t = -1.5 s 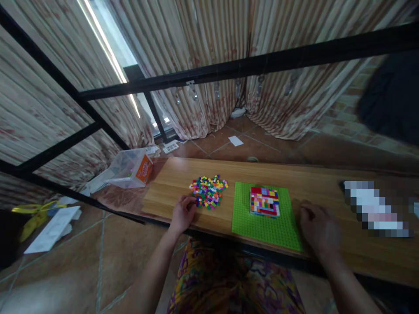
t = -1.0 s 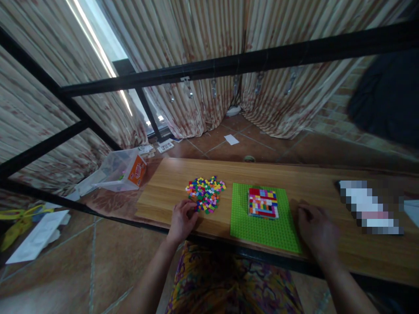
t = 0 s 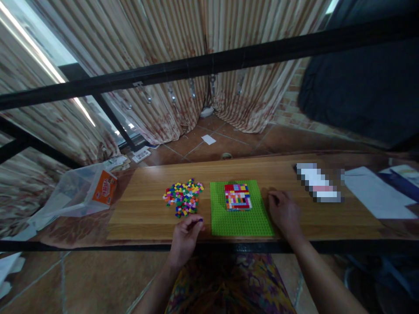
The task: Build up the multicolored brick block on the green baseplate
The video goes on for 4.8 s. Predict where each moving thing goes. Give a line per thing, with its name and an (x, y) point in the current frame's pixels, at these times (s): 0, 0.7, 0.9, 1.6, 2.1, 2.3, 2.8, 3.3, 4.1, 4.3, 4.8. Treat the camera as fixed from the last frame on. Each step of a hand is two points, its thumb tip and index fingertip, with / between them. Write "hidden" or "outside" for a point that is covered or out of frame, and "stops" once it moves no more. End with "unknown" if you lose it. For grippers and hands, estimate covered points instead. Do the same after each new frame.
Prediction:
small purple brick: (200, 221) (207, 207) (208, 211) hidden hidden hidden (264, 213) (248, 197) (246, 195) (246, 195) (246, 202)
left hand: (203, 223)/(203, 220) (209, 210)/(210, 208) (211, 212)/(210, 207) (229, 251)/(226, 236) (232, 256)/(229, 251) (235, 263)/(231, 256) (208, 224)/(208, 222) (205, 221)/(209, 219) (206, 221)/(210, 220) (206, 221)/(210, 219) (207, 221)/(207, 221)
right hand: (271, 195)/(269, 194) (271, 195)/(269, 194) (272, 194)/(269, 193) (223, 246)/(223, 248) (227, 253)/(225, 255) (230, 257)/(227, 259) (266, 213)/(261, 210) (251, 200)/(248, 198) (248, 198)/(250, 196) (248, 198)/(250, 196) (248, 204)/(246, 204)

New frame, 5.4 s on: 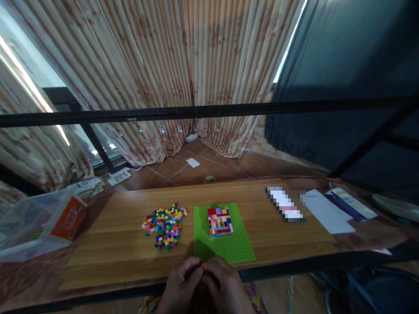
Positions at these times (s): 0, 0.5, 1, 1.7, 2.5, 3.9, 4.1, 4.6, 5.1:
small purple brick: hidden hidden (235, 233) (227, 220) (227, 220) (226, 217) stops
left hand: (204, 269)/(206, 269) (213, 270)/(213, 265) (197, 246)/(197, 246) (188, 247)/(191, 245) stops
right hand: (207, 277)/(198, 274) (213, 272)/(208, 278) (236, 237)/(235, 235) (230, 224)/(227, 221) (228, 222)/(227, 221) (227, 218)/(225, 216) stops

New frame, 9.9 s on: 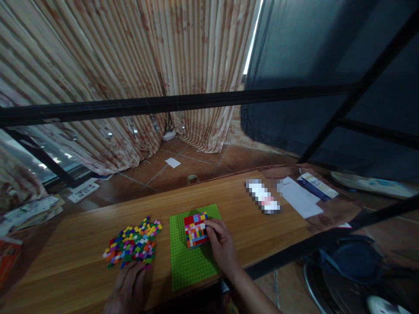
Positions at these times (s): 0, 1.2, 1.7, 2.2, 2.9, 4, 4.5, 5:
small white brick: hidden hidden hidden (193, 228) (205, 226) stops
left hand: (141, 278)/(149, 270) (188, 243)/(190, 242) (189, 239)/(193, 239) (192, 237)/(195, 232) (205, 232)/(208, 229) (204, 236)/(209, 233) stops

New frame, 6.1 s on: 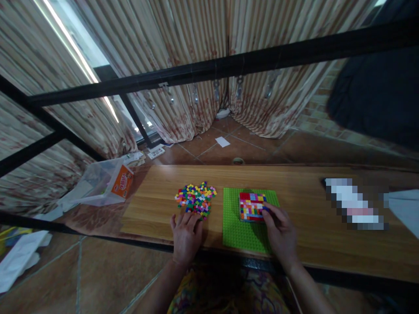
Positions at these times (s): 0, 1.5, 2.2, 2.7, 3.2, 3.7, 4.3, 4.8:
left hand: (200, 221)/(202, 218) (257, 210)/(262, 206) (256, 210)/(263, 199) (255, 209)/(261, 198) (256, 213)/(260, 199) (214, 199)/(218, 195) (216, 198)/(217, 193) (219, 197)/(222, 193)

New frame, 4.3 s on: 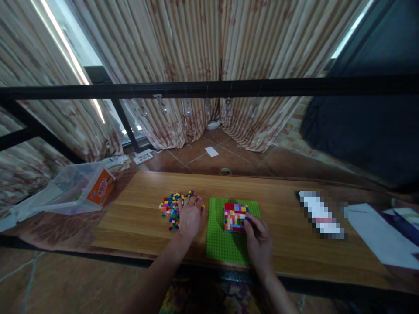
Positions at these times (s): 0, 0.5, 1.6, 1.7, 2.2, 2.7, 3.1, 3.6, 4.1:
small yellow brick: (203, 207) hidden (233, 216) (234, 217) hidden hidden hidden hidden hidden
left hand: (203, 208)/(204, 203) (205, 207)/(208, 203) (232, 221)/(235, 222) (235, 221)/(238, 222) (237, 220)/(240, 222) (236, 220)/(238, 224) (235, 221)/(240, 225) (197, 228)/(202, 224) (189, 232)/(192, 227)

